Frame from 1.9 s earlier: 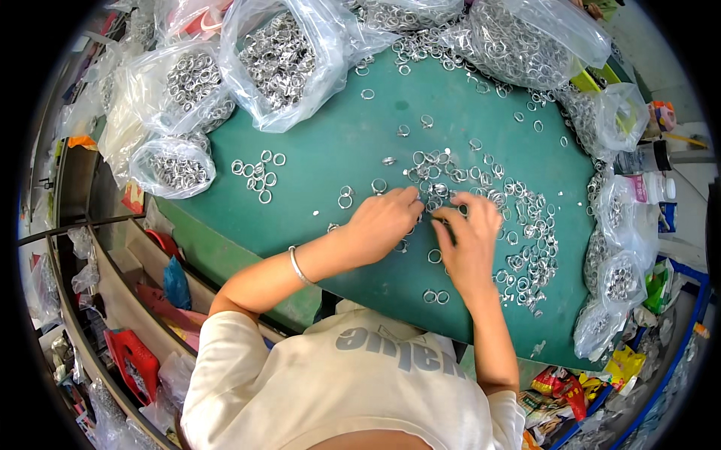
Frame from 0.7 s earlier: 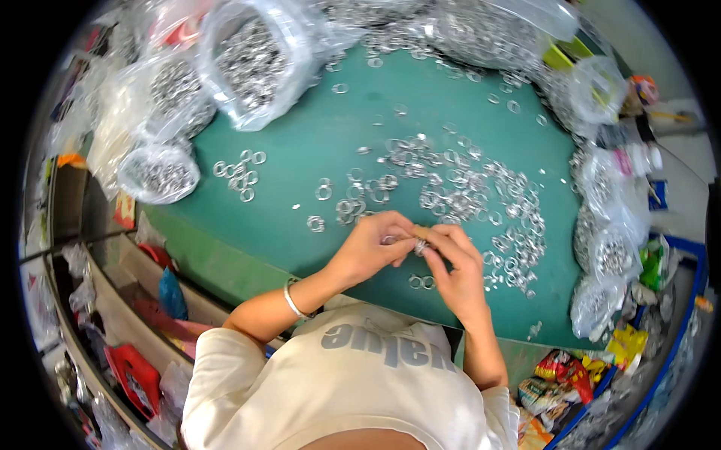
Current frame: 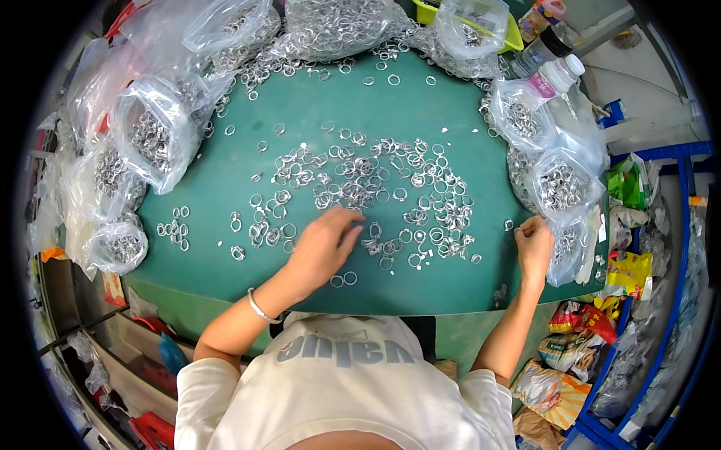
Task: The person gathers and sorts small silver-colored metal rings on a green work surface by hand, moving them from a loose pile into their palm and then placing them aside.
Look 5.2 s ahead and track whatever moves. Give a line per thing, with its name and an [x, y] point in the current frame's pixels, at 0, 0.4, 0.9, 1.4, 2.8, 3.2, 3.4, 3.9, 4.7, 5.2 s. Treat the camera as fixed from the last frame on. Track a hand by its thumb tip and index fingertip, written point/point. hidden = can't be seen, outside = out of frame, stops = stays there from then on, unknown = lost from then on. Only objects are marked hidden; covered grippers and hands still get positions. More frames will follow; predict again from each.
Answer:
tangled bunch of silver rings: hidden hidden hidden hidden [433, 218] [439, 231] [442, 230] [440, 241] [438, 247] [440, 251]
left hand: [356, 231]/[361, 219] [432, 225]/[434, 215] [396, 219]/[395, 211] [399, 215]/[404, 202] [428, 229]/[431, 204] [430, 241]/[438, 217] [430, 238]/[438, 221] [433, 233]/[436, 235] [432, 262]/[428, 247] [428, 268]/[433, 241]
right hand: [518, 230]/[524, 224] [514, 233]/[517, 217] [458, 204]/[466, 191] [517, 239]/[525, 222] [440, 223]/[451, 208] [444, 237]/[453, 216] [446, 235]/[458, 214] [445, 245]/[455, 217] [446, 249]/[462, 228] [442, 258]/[463, 242]

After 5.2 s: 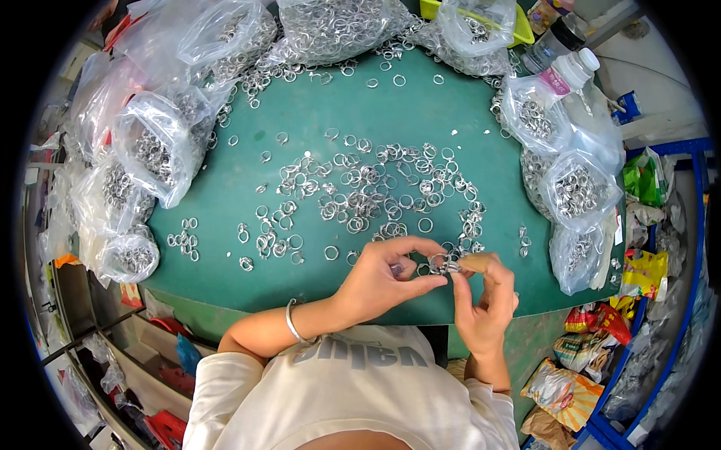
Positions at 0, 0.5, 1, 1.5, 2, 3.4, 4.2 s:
tangled bunch of silver rings: [447, 265] [444, 252] [440, 251] [433, 266] [430, 280] [431, 286] [421, 315]
left hand: [435, 283]/[440, 254] [430, 270]/[443, 238] [429, 256]/[443, 240] [422, 261]/[431, 250] [427, 292]/[429, 269] [417, 291]/[418, 279] [416, 324]/[412, 316]
right hand: [450, 272]/[470, 257] [449, 263]/[468, 249] [450, 257]/[468, 248] [440, 272]/[459, 258] [439, 277]/[450, 260] [443, 286]/[463, 266] [431, 314]/[444, 297]

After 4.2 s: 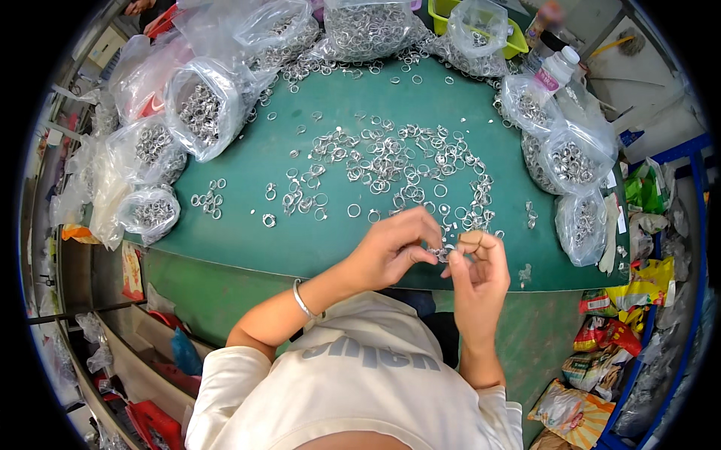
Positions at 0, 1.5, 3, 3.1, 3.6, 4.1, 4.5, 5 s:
tangled bunch of silver rings: [442, 253] [423, 253] [423, 236] [418, 236] [416, 249] [422, 276] [498, 228] hidden
left hand: [436, 262]/[433, 251] [418, 243]/[415, 237] [416, 231]/[414, 226] [414, 233]/[412, 228] [409, 240]/[406, 235] [391, 227]/[390, 225] [370, 224]/[371, 223] [354, 237]/[354, 225]
right hand: [451, 253]/[462, 236] [435, 255]/[441, 242] [430, 237]/[437, 222] [425, 242]/[430, 227] [423, 248]/[439, 226] [423, 272]/[425, 248] [498, 228]/[500, 221] [524, 219]/[536, 200]

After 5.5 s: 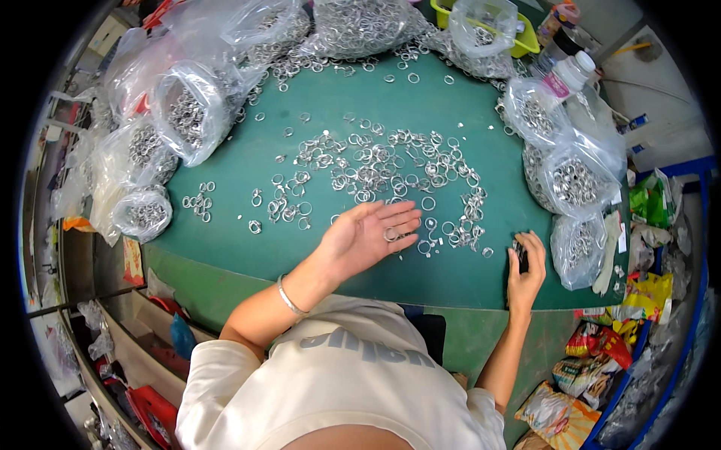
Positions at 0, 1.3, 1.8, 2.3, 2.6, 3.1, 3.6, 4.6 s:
plain silver ring: [391, 234] [228, 224] [213, 237] stops
group of plain silver rings: [201, 201] [201, 201] [202, 202] [202, 189] [208, 180] [199, 183] stops
left hand: [379, 200]/[413, 206] [235, 226]/[238, 210] [221, 226]/[200, 209] [223, 191]/[216, 179] [219, 180]/[211, 166] [325, 181]/[323, 156] [308, 169]/[307, 148] [320, 251]/[334, 245]
right hand: [515, 250]/[519, 238] [269, 208]/[265, 202] [260, 206]/[253, 194] [367, 206]/[363, 188] [364, 183]/[358, 166] [343, 170]/[330, 147] [385, 182]/[379, 166] [333, 269]/[328, 252]

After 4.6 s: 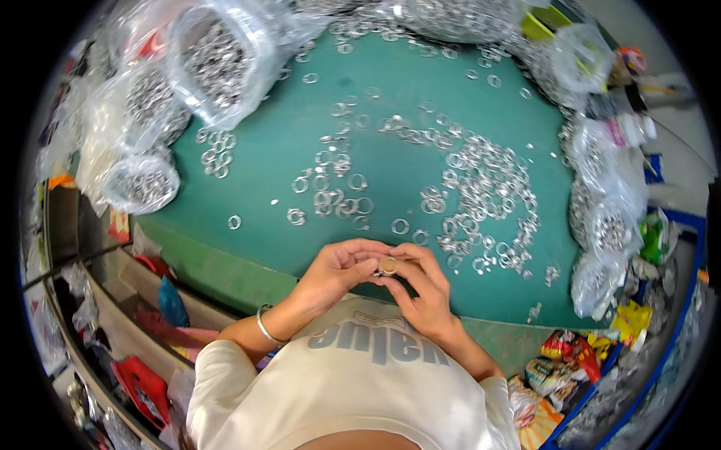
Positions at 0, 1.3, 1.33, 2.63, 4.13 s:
left hand: [378, 259]/[389, 251] [491, 241]/[512, 232] [492, 245]/[514, 236] [472, 221]/[495, 218] [500, 241]/[507, 228]
right hand: [387, 278]/[388, 261] [527, 270]/[534, 267] [534, 269]/[541, 265] [530, 263]/[539, 249] [532, 248]/[532, 243]

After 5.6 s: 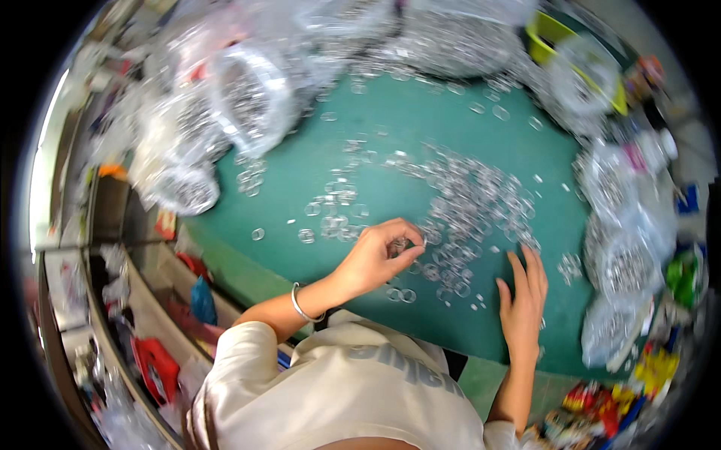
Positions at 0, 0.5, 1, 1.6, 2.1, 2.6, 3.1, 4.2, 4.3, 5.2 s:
interlocked silver rings: [306, 235] [306, 235] [306, 235] [318, 238] [316, 249] [315, 260] [301, 248] [362, 254] [370, 255] [418, 255]
left hand: [412, 250]/[412, 243] [250, 229]/[246, 226] [268, 244]/[263, 240] [306, 270]/[301, 264] [322, 246]/[321, 229] [310, 261]/[292, 237] [298, 251]/[303, 227] [362, 265]/[372, 240] [367, 266]/[378, 244] [424, 270]/[431, 243]
right hand: [508, 280]/[520, 250] [507, 268]/[520, 237] [490, 264]/[499, 238] [324, 239]/[319, 229] [355, 258]/[346, 244] [298, 187]/[293, 179] [352, 224]/[350, 215] [451, 255]/[453, 217] [440, 270]/[438, 240] [441, 255]/[444, 239]

